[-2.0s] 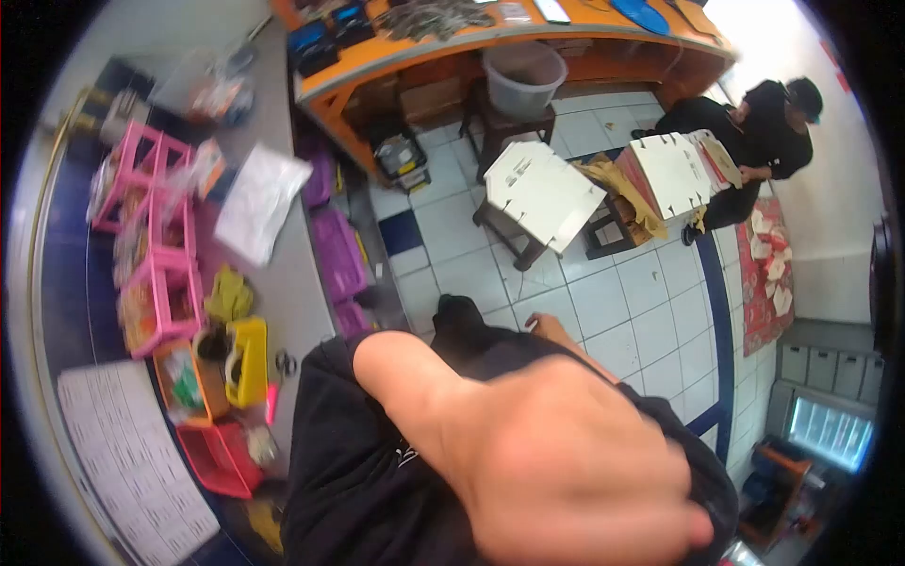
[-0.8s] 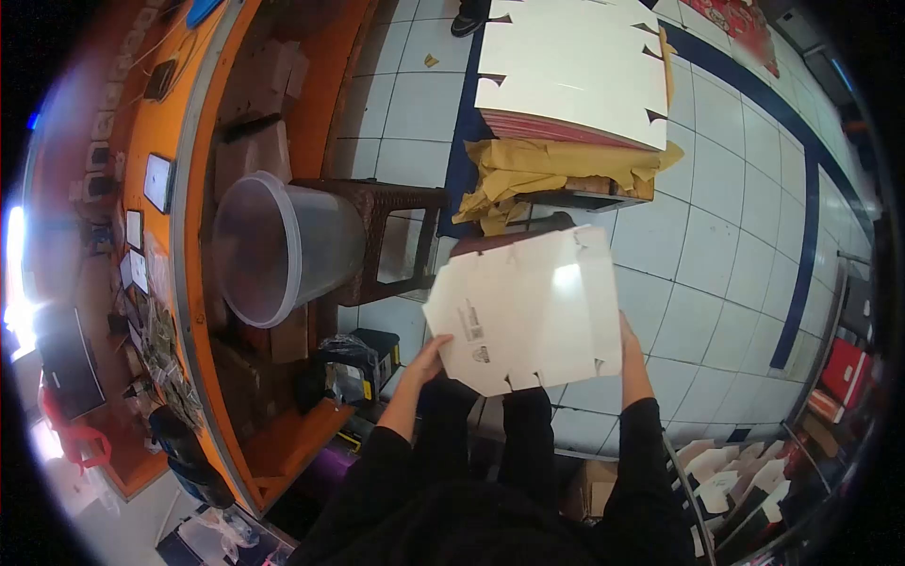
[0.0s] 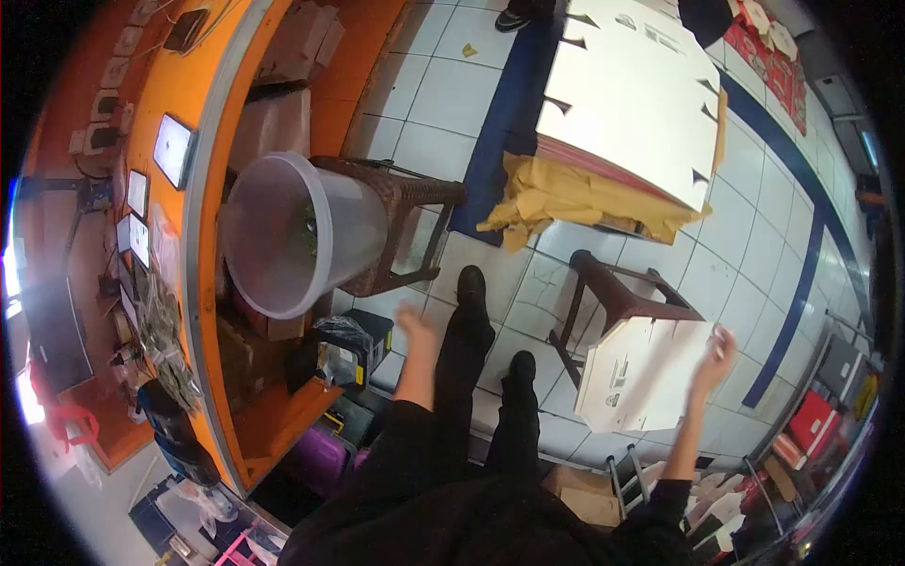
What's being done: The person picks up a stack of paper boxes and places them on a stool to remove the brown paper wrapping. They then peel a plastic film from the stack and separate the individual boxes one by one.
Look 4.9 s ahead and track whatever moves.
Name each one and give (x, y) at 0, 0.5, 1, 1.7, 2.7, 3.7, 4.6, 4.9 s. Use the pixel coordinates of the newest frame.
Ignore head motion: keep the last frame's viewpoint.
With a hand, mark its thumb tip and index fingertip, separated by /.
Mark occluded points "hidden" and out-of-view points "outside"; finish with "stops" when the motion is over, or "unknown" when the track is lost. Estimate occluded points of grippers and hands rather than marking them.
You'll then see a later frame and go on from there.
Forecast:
translucent plastic bucket: (300, 233) (307, 248) (325, 386) (329, 363) hidden hidden hidden hidden
brown plastic stool: (403, 226) (376, 188) (380, 291) (437, 295) stops
clear container with green lid: hidden hidden hidden hidden hidden outside (249, 28) outside
left hand: (403, 306)/(409, 302) (314, 305)/(330, 301) (371, 404)/(388, 401) (422, 322)/(435, 325) (401, 19)/(398, 24) outside (237, 33)/(228, 32) (500, 11)/outside
right hand: (715, 340)/(721, 330) (298, 173)/(312, 168) (317, 375)/(312, 331) (315, 343)/(326, 302) (583, 51)/(617, 32) (573, 33)/(607, 24) (611, 38)/(612, 40) (675, 80)/(687, 76)

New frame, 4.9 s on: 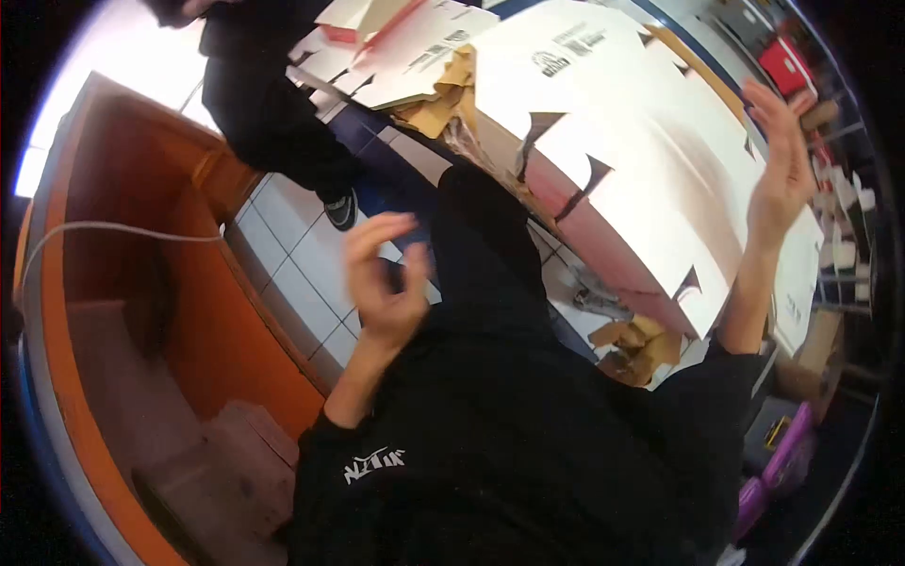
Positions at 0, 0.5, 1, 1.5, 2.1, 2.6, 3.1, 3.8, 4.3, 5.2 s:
brown wrapping paper: (636, 347) (636, 347) (683, 326) (692, 286) (686, 282) (694, 287) (693, 287) (678, 309) (688, 310) (711, 291)
left hand: (417, 247)/(397, 224) (601, 274)/(568, 225) (653, 329)/(705, 304) (653, 319)/(705, 285) (654, 325)/(713, 285) (652, 332)/(718, 286) (660, 330)/(724, 292) (658, 326)/(728, 297) (657, 327)/(727, 296) (772, 185)/(750, 147)
right hand: (778, 126)/(753, 91) (772, 310)/(781, 290) (682, 307)/(677, 303) (674, 304)/(691, 297) (675, 308)/(685, 293) (681, 307)/(694, 301) (682, 290)/(704, 284) (716, 234)/(733, 227) (727, 215)/(731, 210) (753, 158)/(744, 166)

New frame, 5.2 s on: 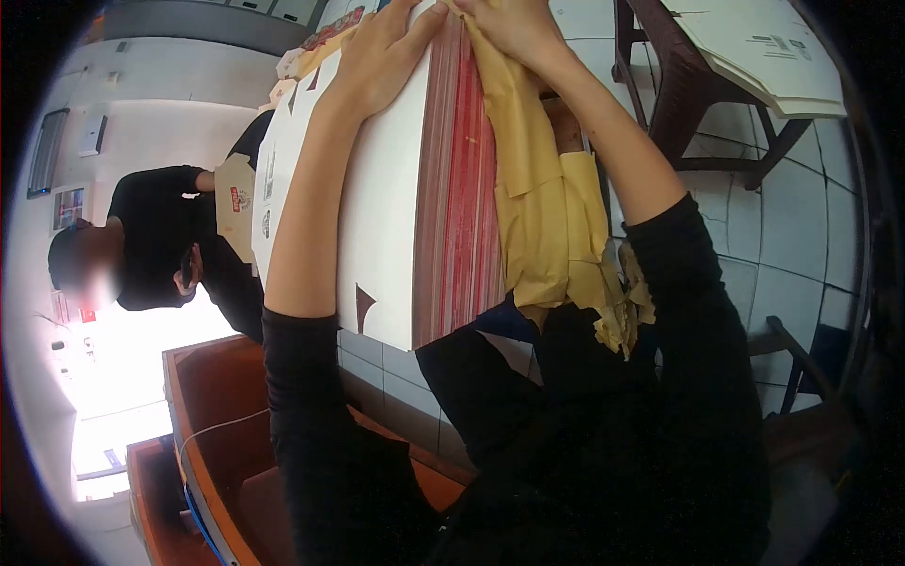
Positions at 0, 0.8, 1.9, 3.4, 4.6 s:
thick stack of white flat boxes: (365, 191) (365, 191) (365, 191) (319, 197) (235, 329)
brown wrapping paper: (544, 198) (561, 217) (555, 221) (821, 242) (821, 242)
left hand: (438, 3)/(408, 12) (442, 15)/(423, 11) (435, 338)/(402, 292) (335, 322)/(274, 372) (284, 408)/(298, 362)
right hand: outside/(479, 5) (484, 20)/(519, 31) (510, 35)/(524, 32) (525, 22)/(536, 5) (238, 319)/(284, 225)

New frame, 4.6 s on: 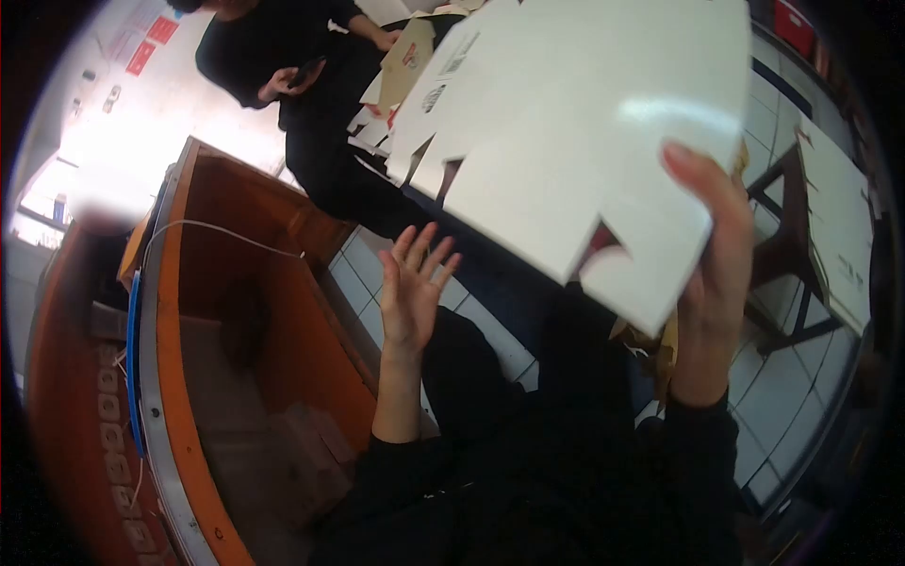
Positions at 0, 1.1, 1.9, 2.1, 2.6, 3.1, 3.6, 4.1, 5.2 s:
thick stack of white flat boxes: (580, 141) (384, 383) (354, 454) (336, 452) (350, 452) (350, 452) (350, 452) hidden hidden
left hand: (373, 258)/(414, 226) (373, 449)/(374, 441) (478, 454)/(464, 462) (467, 457)/(453, 465) (501, 420)/(484, 421) (702, 333)/(699, 323) (788, 348)/(807, 327) (812, 376)/(841, 349) (816, 375)/(828, 363)
right hand: (669, 154)/(652, 130) (433, 379)/(423, 353) (362, 452)/(365, 424) (352, 462)/(358, 439) (447, 406)/(440, 395) (714, 434)/(709, 424) unknown

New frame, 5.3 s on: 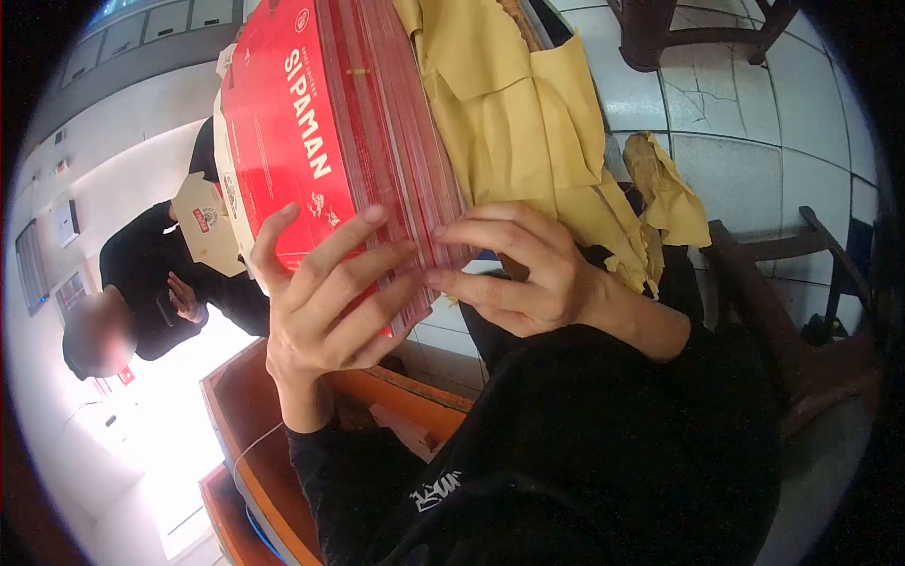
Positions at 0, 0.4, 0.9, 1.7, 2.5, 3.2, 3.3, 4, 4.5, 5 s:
stack of red flat boxes: (342, 153) (335, 145) (334, 136) (332, 139) (331, 127) (342, 51) (342, 51) (342, 51) (290, 69) (298, 58)
brown wrapping paper: (516, 125) (516, 125) (516, 125) (516, 125) (516, 125) (516, 125) (516, 125) (516, 125) (516, 125) (481, 62)
left hand: (407, 304)/(404, 278) (414, 298)/(412, 265) (403, 307)/(409, 281) (384, 307)/(394, 294) (386, 318)/(394, 293) (414, 199)/(354, 97) (431, 110)/(373, 46) outside outside outside
right hand: (469, 288)/(438, 276) (479, 279)/(432, 276) (472, 267)/(430, 278) (477, 259)/(427, 282) (697, 116)/(706, 96) (648, 194)/(675, 143) (647, 195)/(676, 143) (656, 180)/(676, 162) outside outside

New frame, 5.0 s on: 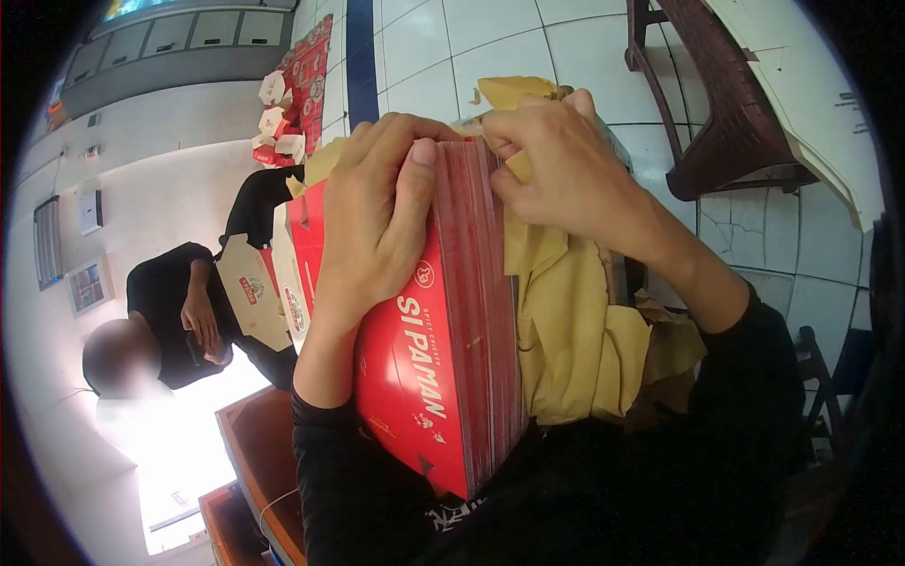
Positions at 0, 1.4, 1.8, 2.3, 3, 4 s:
stack of red flat boxes: (424, 318) (447, 323) (459, 320) (466, 331) (449, 276) (449, 286)
brown wrapping paper: (566, 290) (578, 305) (572, 305) (565, 299) (572, 267) (564, 271)
left hand: (430, 142)/(446, 146) (443, 144)/(446, 139) (425, 140)/(444, 142) (413, 134)/(445, 141) (461, 189)/(429, 151) (404, 116)/(432, 134)
right hand: (506, 171)/(513, 164) (521, 120)/(517, 107) (504, 129)/(508, 118) (510, 107)/(501, 113) (507, 124)/(503, 110) (479, 155)/(484, 141)

